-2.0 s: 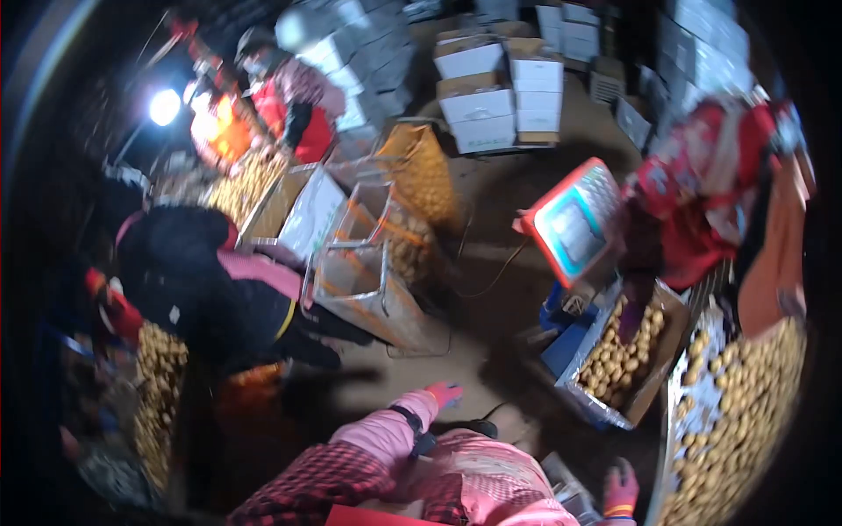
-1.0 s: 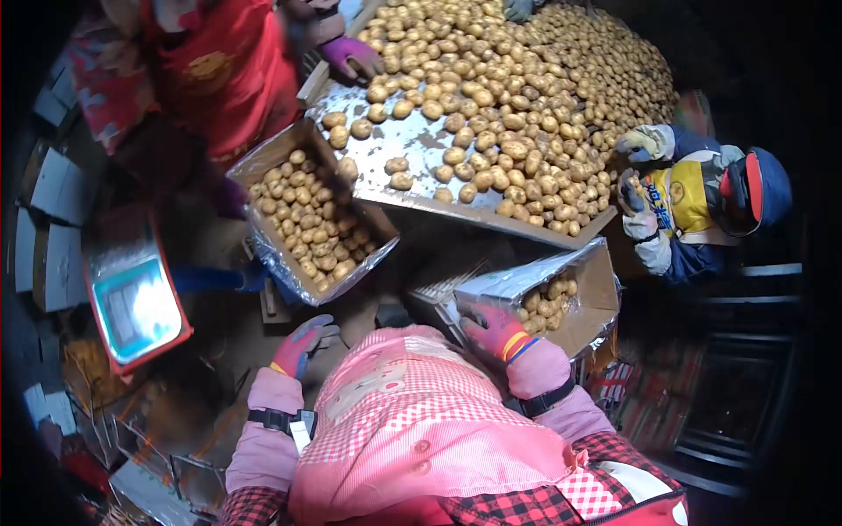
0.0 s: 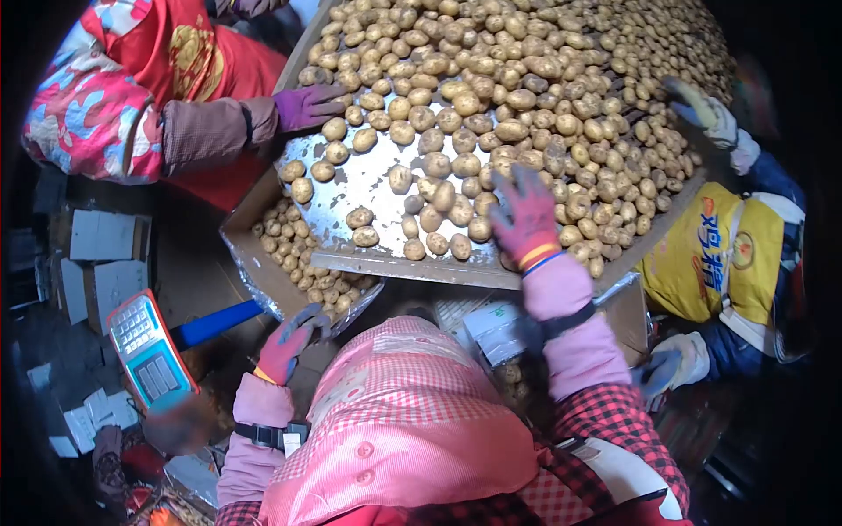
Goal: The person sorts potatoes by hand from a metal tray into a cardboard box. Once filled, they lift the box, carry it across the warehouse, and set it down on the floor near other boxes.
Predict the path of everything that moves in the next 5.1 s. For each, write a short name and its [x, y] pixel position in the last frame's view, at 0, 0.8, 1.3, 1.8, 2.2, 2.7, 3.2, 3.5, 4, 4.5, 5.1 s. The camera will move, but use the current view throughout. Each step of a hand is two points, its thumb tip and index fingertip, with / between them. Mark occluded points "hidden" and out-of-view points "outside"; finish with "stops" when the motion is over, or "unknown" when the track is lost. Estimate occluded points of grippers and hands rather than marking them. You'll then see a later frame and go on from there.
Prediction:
oval yellow potato: hidden hidden hidden hidden hidden [517, 194] [517, 194] [517, 194] [545, 214] [582, 294] hidden
left hand: [307, 329]/[317, 311] [293, 345]/[294, 329] [272, 362]/[280, 356] [261, 314]/[275, 303] [302, 273]/[315, 245] [360, 286]/[371, 257] [337, 302]/[344, 274] [344, 304]/[355, 277] [379, 302]/[394, 278] [431, 287]/[446, 264] [408, 275]/[422, 252]
right hand: [496, 210]/[492, 178] [486, 241]/[495, 201] [476, 189]/[484, 156] [519, 260]/[535, 234] [503, 210]/[514, 192] [544, 199]/[550, 182] [578, 213]/[587, 190] [530, 216]/[528, 184] [546, 232]/[544, 203] [581, 303]/[582, 290] [473, 224]/[485, 186]

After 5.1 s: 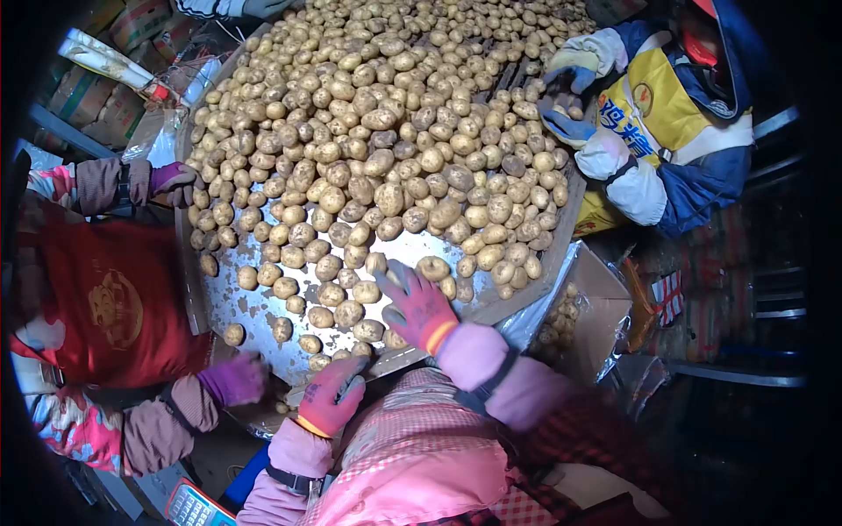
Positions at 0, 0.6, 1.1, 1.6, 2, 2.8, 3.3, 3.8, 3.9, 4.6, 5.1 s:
handful of small potatoes: hidden hidden hidden hidden hidden hidden hidden hidden hidden [388, 369] [397, 350]
left hand: [361, 387]/[362, 362] [393, 361]/[397, 336] [356, 382]/[356, 357] [365, 354]/[365, 326] [356, 349]/[349, 318] [357, 353]/[355, 324] [357, 353]/[354, 327] [320, 403]/[318, 379] [313, 409]/[308, 385] [382, 342]/[405, 334] [386, 322]/[408, 318]
right hand: [393, 309]/[383, 273] [440, 221]/[429, 193] [395, 320]/[380, 300] [490, 265]/[502, 222] [444, 218]/[445, 188] [594, 321]/[586, 304] [652, 397]/[661, 395] [521, 292]/[518, 259] [485, 290]/[478, 267] [491, 231]/[492, 207] [445, 247]/[453, 214]

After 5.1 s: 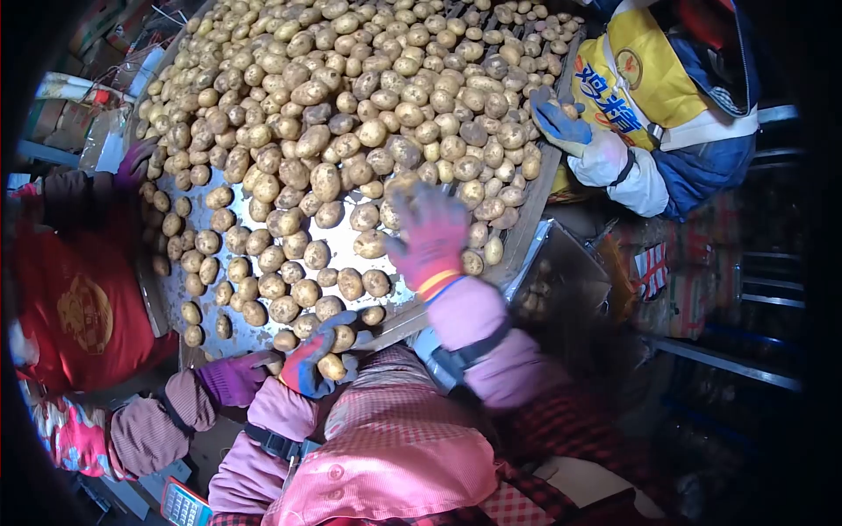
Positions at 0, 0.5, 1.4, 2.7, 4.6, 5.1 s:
handful of small potatoes: [335, 354] [330, 357] [326, 351] [293, 357] hidden hidden
left hand: [320, 326]/[347, 317] [315, 332]/[343, 322] [308, 324]/[338, 316] [270, 341]/[290, 310] [214, 434]/[203, 416] [238, 436]/[253, 421]
right hand: [387, 235]/[395, 197] [438, 203]/[442, 172] [360, 179]/[377, 148] [401, 157]/[383, 112] [213, 455]/[177, 431] [315, 395]/[303, 372]

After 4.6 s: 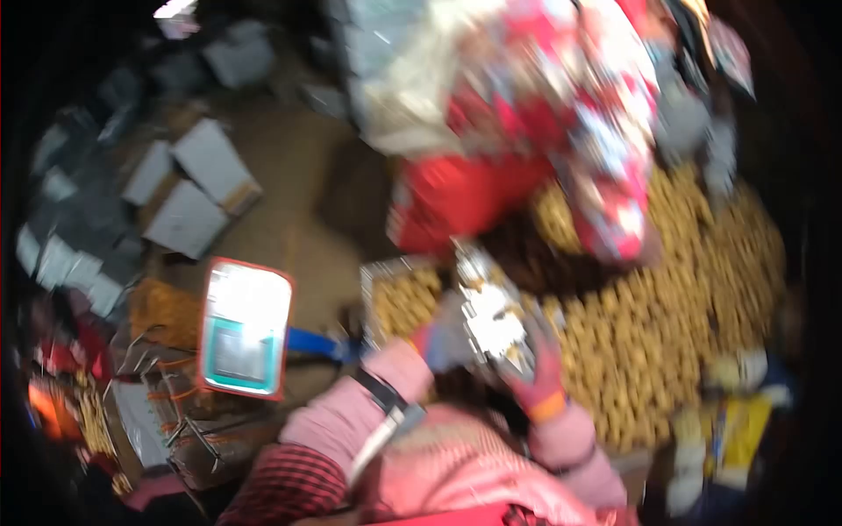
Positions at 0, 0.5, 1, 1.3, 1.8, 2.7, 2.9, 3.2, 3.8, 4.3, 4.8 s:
round yellow potato: hidden hidden hidden hidden hidden [471, 355] [508, 379] [532, 415] [585, 479] outside outside
left hand: [479, 351]/[496, 337] [374, 350]/[389, 358] [470, 359]/[490, 371] [454, 394]/[458, 391] [412, 315]/[400, 299] [460, 332]/[477, 354] [492, 350]/[498, 374] [540, 395]/[533, 404] [596, 473]/[582, 484] [558, 465]/[552, 466] [563, 434]/[553, 440]
right hand: [512, 367]/[530, 329] [542, 411]/[548, 394] [546, 420]/[550, 404] [561, 418]/[560, 408] [564, 408]/[568, 399] [515, 389]/[531, 362] [495, 395]/[514, 359] [523, 429]/[544, 393] [574, 486]/[591, 469] outside/[555, 525] outside

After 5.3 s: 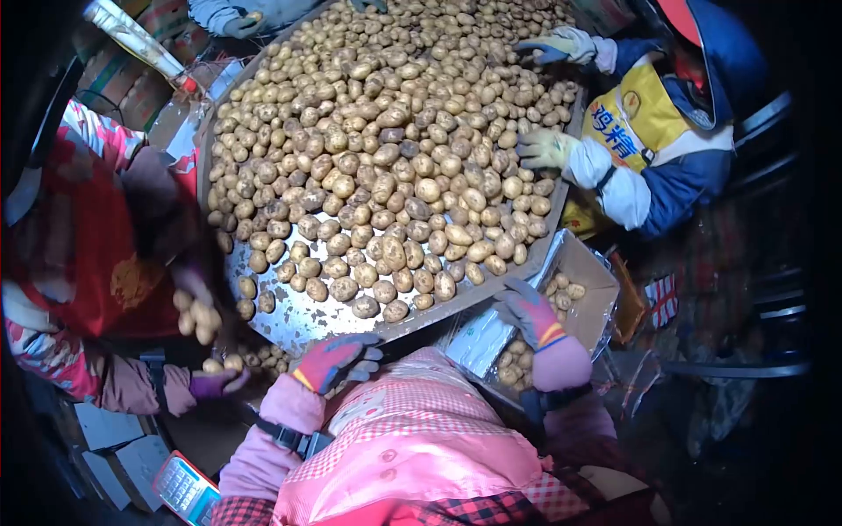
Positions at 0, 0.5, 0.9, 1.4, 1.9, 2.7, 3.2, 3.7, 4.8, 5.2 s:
small yellow potato: hidden hidden hidden [370, 295] [347, 322] [282, 370] hidden hidden hidden hidden
large oblong potato: hidden hidden hidden hidden hidden [424, 179] [358, 252] [377, 284] hidden hidden
oval yellow potato: hidden hidden hidden hidden hidden [450, 190] [382, 251] [467, 234] hidden hidden
left hand: [357, 344]/[374, 342] [327, 334]/[348, 332] [358, 287]/[375, 290] [364, 276]/[384, 274] [341, 307]/[355, 293] [271, 352]/[284, 337] [317, 330]/[290, 284] [385, 310]/[373, 260] [433, 338]/[437, 312] [344, 344]/[344, 325]
right hand: [511, 293]/[508, 280] [418, 158]/[425, 142] [383, 232]/[378, 204] [419, 174]/[419, 147] [355, 174]/[348, 145] [456, 179]/[432, 164] [374, 231]/[356, 234] [477, 257]/[461, 240] [603, 348]/[592, 333] [500, 245]/[507, 222]

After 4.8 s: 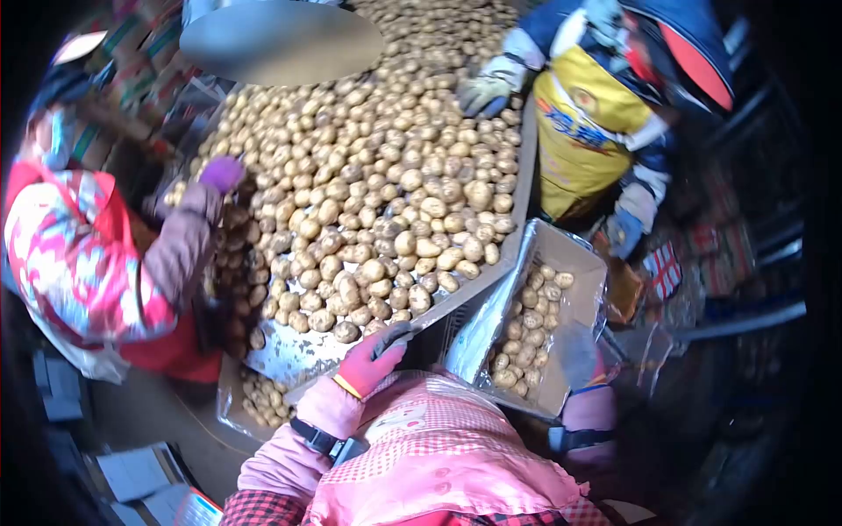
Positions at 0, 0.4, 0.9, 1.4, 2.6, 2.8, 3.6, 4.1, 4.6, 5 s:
small yellow potato: hidden hidden hidden [347, 267] [303, 323] [303, 323] [269, 414] hidden hidden hidden
large pale potato: hidden hidden hidden hidden hidden [380, 183] [343, 266] [450, 309] [666, 362] hidden
left hand: [403, 351]/[405, 325] [322, 367]/[322, 350] [302, 332]/[299, 315] [336, 245]/[363, 246] [291, 313]/[302, 297] [292, 311]/[302, 297] [249, 404]/[261, 392] [261, 387]/[280, 381] [329, 340]/[351, 339] [301, 346]/[320, 343]
right hand: [597, 332]/[583, 319] [463, 248]/[468, 224] [388, 181]/[392, 164] [361, 214]/[362, 205] [356, 174]/[349, 161] [378, 195]/[374, 183] [338, 292]/[330, 251] [451, 322]/[446, 298] [637, 364]/[645, 362] [539, 273]/[545, 259]

